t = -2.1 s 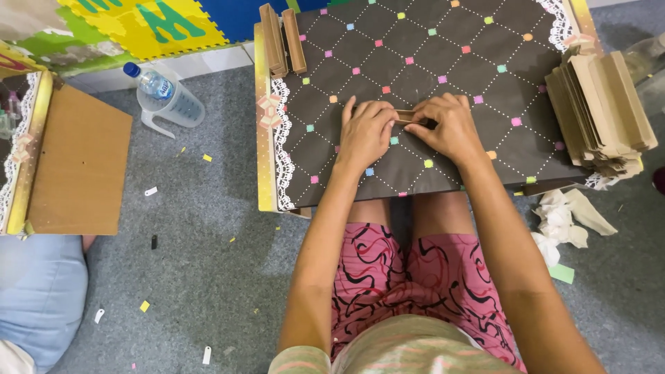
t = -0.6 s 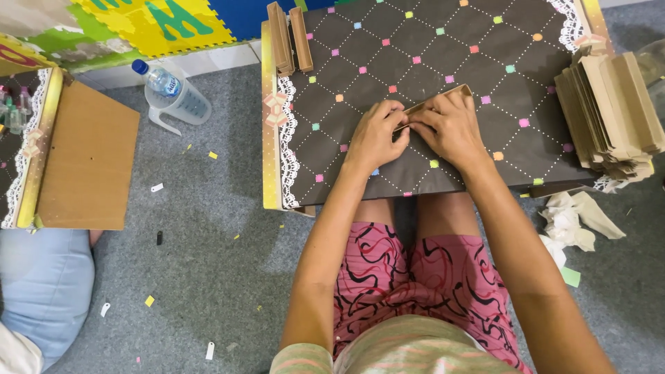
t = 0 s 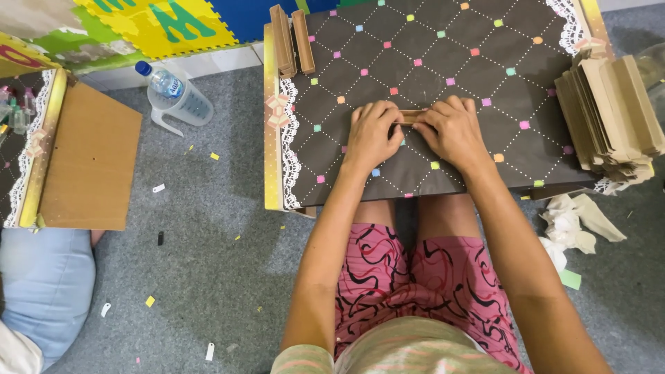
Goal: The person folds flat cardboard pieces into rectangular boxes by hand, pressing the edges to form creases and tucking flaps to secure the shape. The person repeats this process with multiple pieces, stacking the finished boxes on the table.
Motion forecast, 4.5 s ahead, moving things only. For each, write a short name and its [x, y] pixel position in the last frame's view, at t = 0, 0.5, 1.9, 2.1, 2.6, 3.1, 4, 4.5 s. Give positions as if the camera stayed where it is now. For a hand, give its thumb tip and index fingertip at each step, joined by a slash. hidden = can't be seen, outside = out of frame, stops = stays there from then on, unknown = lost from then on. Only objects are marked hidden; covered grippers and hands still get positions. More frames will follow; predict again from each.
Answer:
narrow brown cardboard box: [412, 117] [406, 118] [433, 103] [437, 107] [416, 117] [406, 117] [392, 106] [423, 92]
left hand: [397, 131]/[397, 125] [397, 128]/[396, 126] [405, 133]/[403, 126] [407, 132]/[404, 127] [403, 130]/[403, 125] [399, 127]/[399, 123] [397, 125]/[400, 124] [411, 130]/[407, 123]
right hand: [417, 125]/[420, 122] [414, 131]/[426, 129] [417, 133]/[417, 123] [414, 129]/[415, 122] [413, 126]/[418, 121] [418, 127]/[421, 123] [410, 141]/[418, 134] [416, 141]/[422, 123]

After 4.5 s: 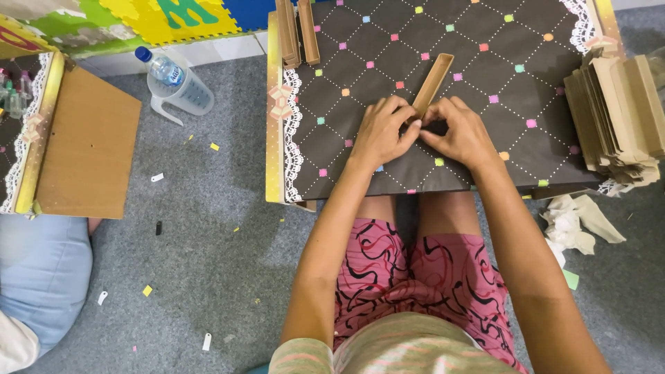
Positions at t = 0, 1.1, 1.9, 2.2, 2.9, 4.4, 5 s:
narrow brown cardboard box: [430, 87] [426, 112] [411, 111] [402, 98] [428, 86] [423, 112] [413, 89]
left hand: [417, 126]/[413, 118] [410, 126]/[412, 120] [401, 123]/[405, 118] [403, 120]/[410, 114] [418, 128]/[413, 117] [405, 121]/[411, 116] [408, 124]/[419, 116]
right hand: [421, 137]/[428, 119] [423, 124]/[427, 119] [423, 125]/[430, 121] [416, 133]/[427, 127] [428, 130]/[432, 119] [430, 121]/[435, 118] [413, 139]/[424, 124]

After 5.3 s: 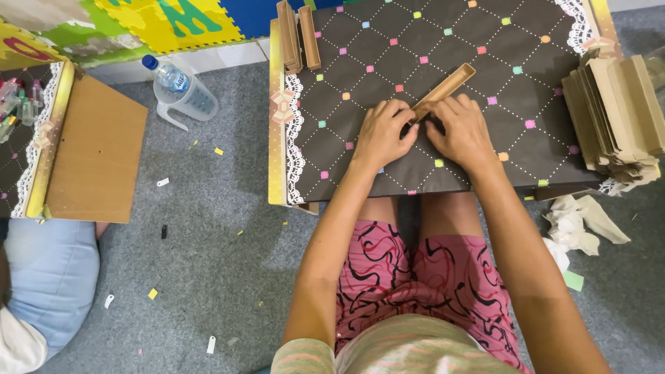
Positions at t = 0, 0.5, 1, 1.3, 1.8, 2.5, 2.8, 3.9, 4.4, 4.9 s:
narrow brown cardboard box: [442, 91] [430, 106] [425, 107] [425, 109] [418, 107] [419, 117] [417, 114] [398, 107] [305, 28] [309, 28]
left hand: [416, 128]/[413, 119] [406, 124]/[403, 121] [406, 121]/[407, 117] [401, 123]/[401, 119] [385, 128]/[391, 123] [406, 133]/[406, 127] [405, 132]/[406, 126] [366, 138]/[372, 132] [317, 64]/[317, 62] [319, 61]/[313, 56]
right hand: [426, 129]/[429, 117] [435, 116]/[442, 109] [434, 117]/[438, 111] [441, 117]/[443, 114] [442, 115]/[442, 108] [419, 126]/[424, 121] [418, 128]/[423, 119] [430, 115]/[441, 96] [431, 107]/[440, 104] [431, 111]/[437, 106]

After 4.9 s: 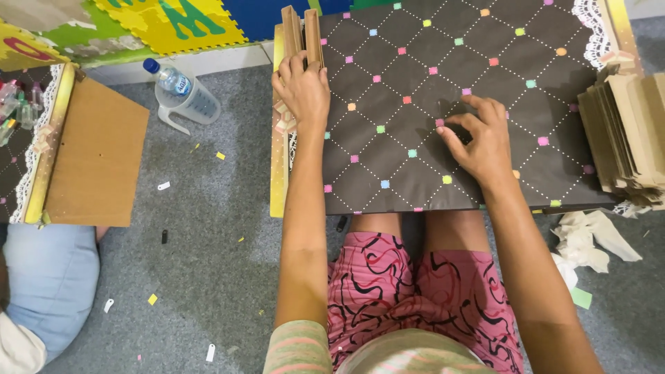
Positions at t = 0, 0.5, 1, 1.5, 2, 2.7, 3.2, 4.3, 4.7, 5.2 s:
brown cardboard piece with flaps: [646, 123] [646, 123] [645, 126] [647, 125] [657, 121] [442, 124] [432, 129] stops
left hand: [323, 71]/[317, 66] [493, 137]/[508, 118] [562, 169]/[615, 137] [544, 171]/[607, 141] [541, 172]/[609, 140] [426, 148]/[433, 138] [424, 153]/[425, 149] [440, 169]/[440, 157] [447, 185]/[440, 152] [447, 180]/[440, 148]
right hand: [438, 127]/[445, 122] [535, 127]/[541, 119] [617, 150]/[611, 146] [635, 156]/[628, 160] outside/[660, 144] [463, 136]/[464, 140] [449, 148]/[452, 144] [444, 150]/[458, 138] [444, 150]/[458, 138] [461, 160]/[461, 158]

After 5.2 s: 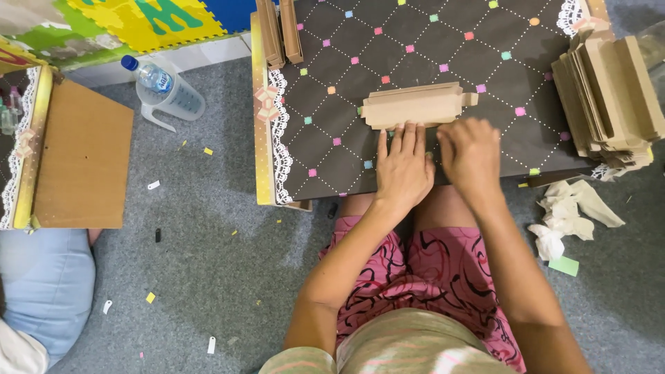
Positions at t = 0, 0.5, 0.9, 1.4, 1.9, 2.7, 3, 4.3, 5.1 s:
left hand: [429, 157]/[421, 125] [429, 158]/[421, 125] [426, 162]/[412, 129] [415, 158]/[404, 126] [406, 154]/[405, 127] [428, 175]/[423, 147] [390, 140]/[410, 120] [405, 124]/[406, 120] [414, 154]/[415, 124]
right hand: [441, 136]/[441, 134] [431, 152]/[431, 124] [431, 149]/[427, 124] [434, 145]/[428, 124] [421, 143]/[421, 124] [423, 123]/[430, 110] [431, 115]/[409, 105] [425, 122]/[430, 116] [419, 130]/[420, 131]

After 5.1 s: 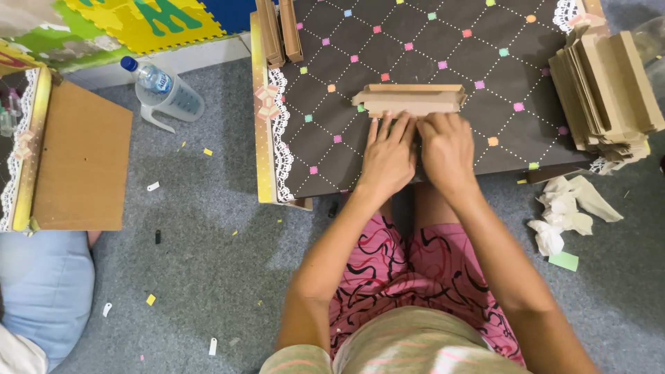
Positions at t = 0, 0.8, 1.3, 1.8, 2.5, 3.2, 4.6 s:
left hand: [413, 149]/[414, 120] [412, 147]/[405, 117] [407, 134]/[402, 125] [397, 140]/[398, 129] [410, 131]/[407, 125] [402, 130]/[393, 115] [393, 102]/[397, 89]
right hand: [418, 125]/[419, 127] [417, 141]/[422, 115] [419, 135]/[424, 118] [428, 129]/[433, 125] [415, 123]/[415, 120] [434, 123]/[439, 111] [431, 105]/[433, 92]

